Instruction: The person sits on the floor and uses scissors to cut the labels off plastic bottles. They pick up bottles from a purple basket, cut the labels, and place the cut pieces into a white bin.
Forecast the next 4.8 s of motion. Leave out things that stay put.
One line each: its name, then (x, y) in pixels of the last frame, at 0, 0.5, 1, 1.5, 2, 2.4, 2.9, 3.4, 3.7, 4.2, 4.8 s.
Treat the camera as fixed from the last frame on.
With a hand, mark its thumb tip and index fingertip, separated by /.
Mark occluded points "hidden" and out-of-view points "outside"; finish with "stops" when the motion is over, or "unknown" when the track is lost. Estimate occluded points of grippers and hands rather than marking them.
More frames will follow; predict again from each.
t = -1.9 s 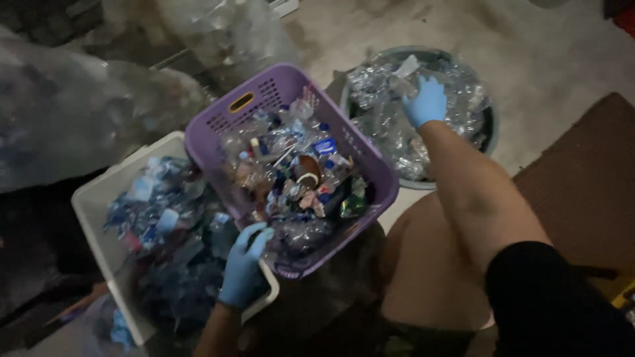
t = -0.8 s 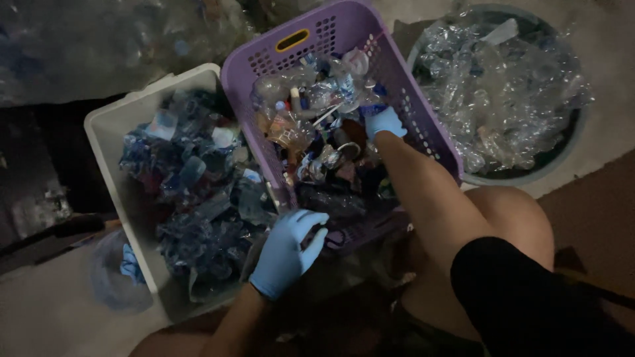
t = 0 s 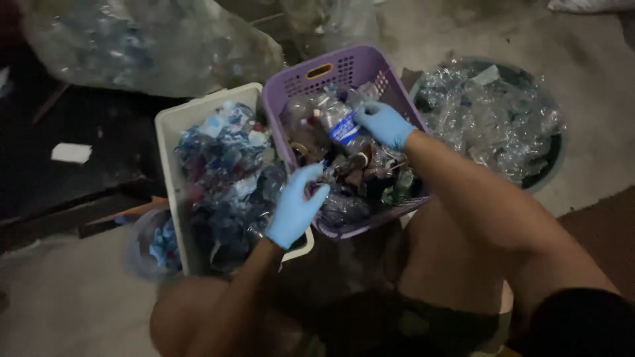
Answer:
clear Pocari Sweat bottle: (343, 126) (280, 206) (238, 184) (231, 178) (214, 176) (213, 178) (226, 178) (216, 181) (204, 183) (212, 177) (232, 180)
dark-handled scissors: hidden hidden (310, 212) (314, 210) (309, 172) (298, 205) (297, 208) (296, 207) (292, 205) (316, 206) (315, 213)
blue Pocari Sweat label: (344, 129) (283, 208) (239, 185) (231, 179) (214, 178) (218, 181) (229, 179) (219, 182) (205, 184) (215, 178) (234, 182)
left hand: (328, 188)/(322, 171) (261, 177)/(283, 161) (216, 157)/(236, 150) (203, 159)/(223, 149) (176, 160)/(200, 148) (197, 155)/(191, 137) (204, 152)/(212, 136) (185, 164)/(219, 145) (165, 169)/(195, 148) (178, 155)/(199, 142) (198, 157)/(233, 144)
right hand: (356, 119)/(354, 122) (298, 182)/(299, 178) (326, 216)/(331, 206) (323, 224)/(323, 206) (302, 181)/(298, 162) (316, 208)/(296, 212) (300, 217)/(287, 216) (297, 224)/(282, 211) (297, 222)/(282, 206) (336, 212)/(335, 207) (325, 215)/(327, 215)

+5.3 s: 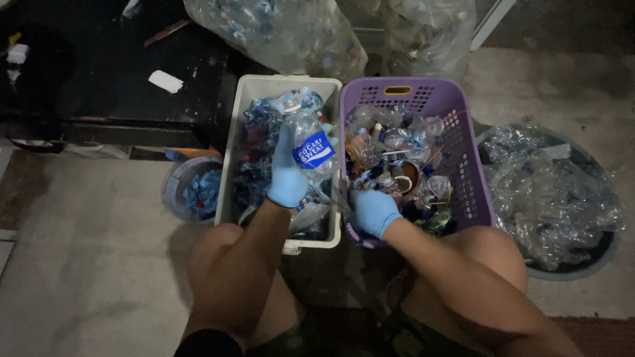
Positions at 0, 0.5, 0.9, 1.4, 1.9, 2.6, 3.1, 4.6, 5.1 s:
clear Pocari Sweat bottle: (312, 149) (356, 172) (368, 154) (365, 153) (364, 155) (360, 159) (360, 165) (362, 154) (349, 152)
blue Pocari Sweat label: (313, 151) (355, 176) (367, 160) (364, 157) (363, 159) (357, 156) (359, 162) (361, 159) (349, 155)
left hand: (286, 121)/(314, 119) (351, 142)/(347, 134) (372, 177)/(362, 162) (356, 167)/(356, 165) (325, 146)/(326, 147) (354, 163)/(345, 164) (343, 152)/(339, 150) (324, 154)/(310, 145) (373, 162)/(348, 140)
right hand: (352, 206)/(357, 204) (358, 169)/(350, 164) (367, 153)/(365, 146) (364, 155)/(359, 152) (369, 157)/(369, 142) (354, 173)/(367, 138) (357, 183)/(359, 150) (367, 168)/(372, 138) (356, 180)/(356, 149)

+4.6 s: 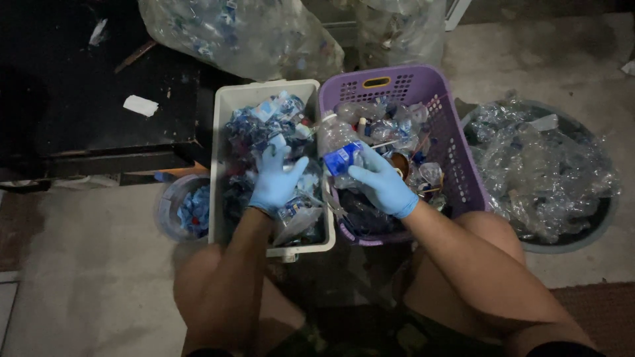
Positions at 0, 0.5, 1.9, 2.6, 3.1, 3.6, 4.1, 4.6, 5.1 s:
clear Pocari Sweat bottle: (341, 154) (327, 154) (340, 163) (321, 169) (295, 157) (291, 147) (292, 146) (290, 146) (269, 145)
dark-handled scissors: (341, 218) (341, 218) (341, 218) (341, 218) (342, 214) (347, 185) (345, 202) (336, 202) (353, 188)
blue Pocari Sweat label: (341, 159) (327, 157) (335, 162) (319, 170) (295, 159) (293, 150) (295, 150) (294, 150) (271, 146)
left hand: (305, 157)/(292, 150) (350, 162)/(326, 142) (346, 174)/(344, 168) (340, 178)/(336, 172) (306, 159)/(300, 150) (293, 167)/(287, 147) (267, 145)/(283, 135) (267, 144)/(291, 151) (242, 139)/(268, 128)
right hand: (348, 168)/(350, 136) (337, 181)/(334, 150) (345, 166)/(347, 162) (346, 176)/(342, 170) (345, 221)/(353, 217) (345, 198)/(339, 179) (350, 203)/(335, 197) (335, 213)/(328, 201) (349, 197)/(343, 184)

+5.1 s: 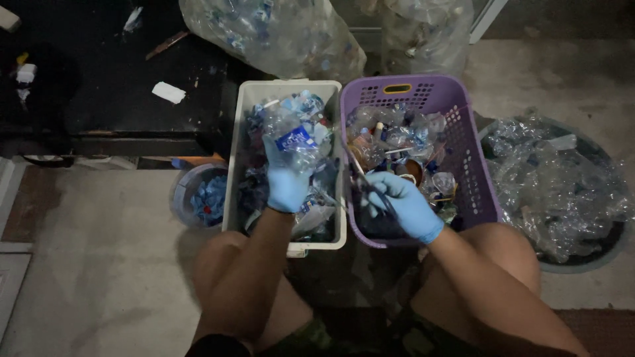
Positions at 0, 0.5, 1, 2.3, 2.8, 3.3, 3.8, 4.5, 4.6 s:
clear Pocari Sweat bottle: (294, 140) (306, 141) (312, 145) (343, 161) (344, 161) (369, 155) (369, 155) (362, 153) (357, 155)
dark-handled scissors: (371, 188) (350, 215) (351, 217) (355, 222) stops
blue Pocari Sweat label: (296, 141) (308, 144) (314, 148) (360, 161) (344, 162) (347, 161) (346, 166) (342, 172) (339, 177)
left hand: (270, 132)/(295, 124) (280, 137)/(301, 129) (288, 137)/(318, 131) (351, 157)/(350, 154) (349, 159)/(340, 147) (359, 168)/(356, 154) (350, 168)/(345, 166) (336, 167)/(330, 167) (339, 172)/(329, 171)
right hand: (367, 197)/(361, 184) (356, 229)/(360, 224) (359, 222)/(366, 220) (380, 156)/(382, 157) (366, 169)/(358, 154) (356, 176)/(362, 152) (360, 178)/(373, 142) (352, 175)/(368, 140) (349, 177)/(363, 141)

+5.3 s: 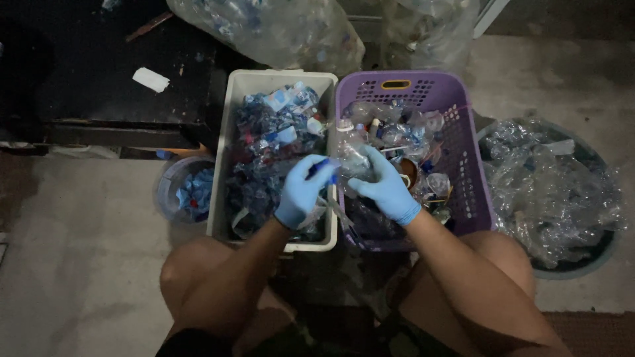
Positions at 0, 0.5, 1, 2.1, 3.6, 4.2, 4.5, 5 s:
clear Pocari Sweat bottle: (353, 158) (355, 167) (361, 153) (331, 195) (543, 199) hidden hidden hidden
blue Pocari Sweat label: (325, 172) (320, 168) (279, 146) stops
left hand: (339, 168)/(334, 156) (316, 157)/(320, 152) (271, 140)/(275, 133) (351, 188)/(341, 178) (328, 150)/(322, 137) (335, 159)/(334, 146) (347, 190)/(359, 177) (362, 202)/(373, 186)
right hand: (351, 180)/(357, 146) (369, 176)/(353, 156) (358, 171)/(361, 156) (315, 226)/(314, 214) (539, 208)/(548, 202) (545, 251)/(538, 250) (495, 195)/(494, 182) (411, 157)/(414, 155)

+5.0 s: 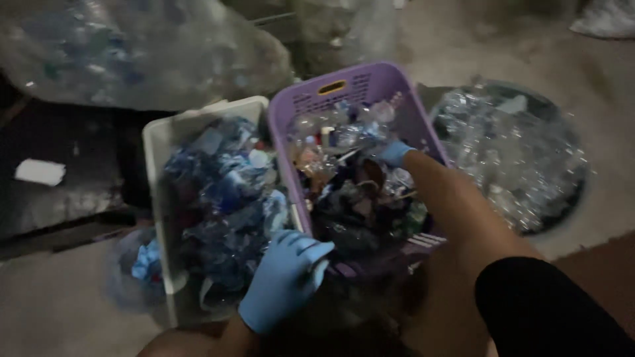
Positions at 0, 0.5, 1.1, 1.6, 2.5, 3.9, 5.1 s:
dark-handled scissors: (320, 269) (320, 269) (320, 269) (320, 269) (320, 269) (308, 277) (318, 252)
crumpled clear bottle with pale blue label: (363, 133) (370, 130) (380, 150) (330, 278) (250, 259) (227, 275) (227, 263)
left hand: (325, 263)/(331, 245) (336, 252)/(345, 238) (333, 269)/(337, 262) (335, 260)/(308, 221) (217, 217)/(213, 205) (204, 238)/(199, 216) (198, 228)/(197, 209)
right hand: (371, 159)/(373, 155) (376, 144)/(376, 137) (394, 139)/(399, 131) (337, 243)/(342, 236) (299, 307)/(288, 228) (319, 280)/(301, 265) (328, 249)/(321, 230)

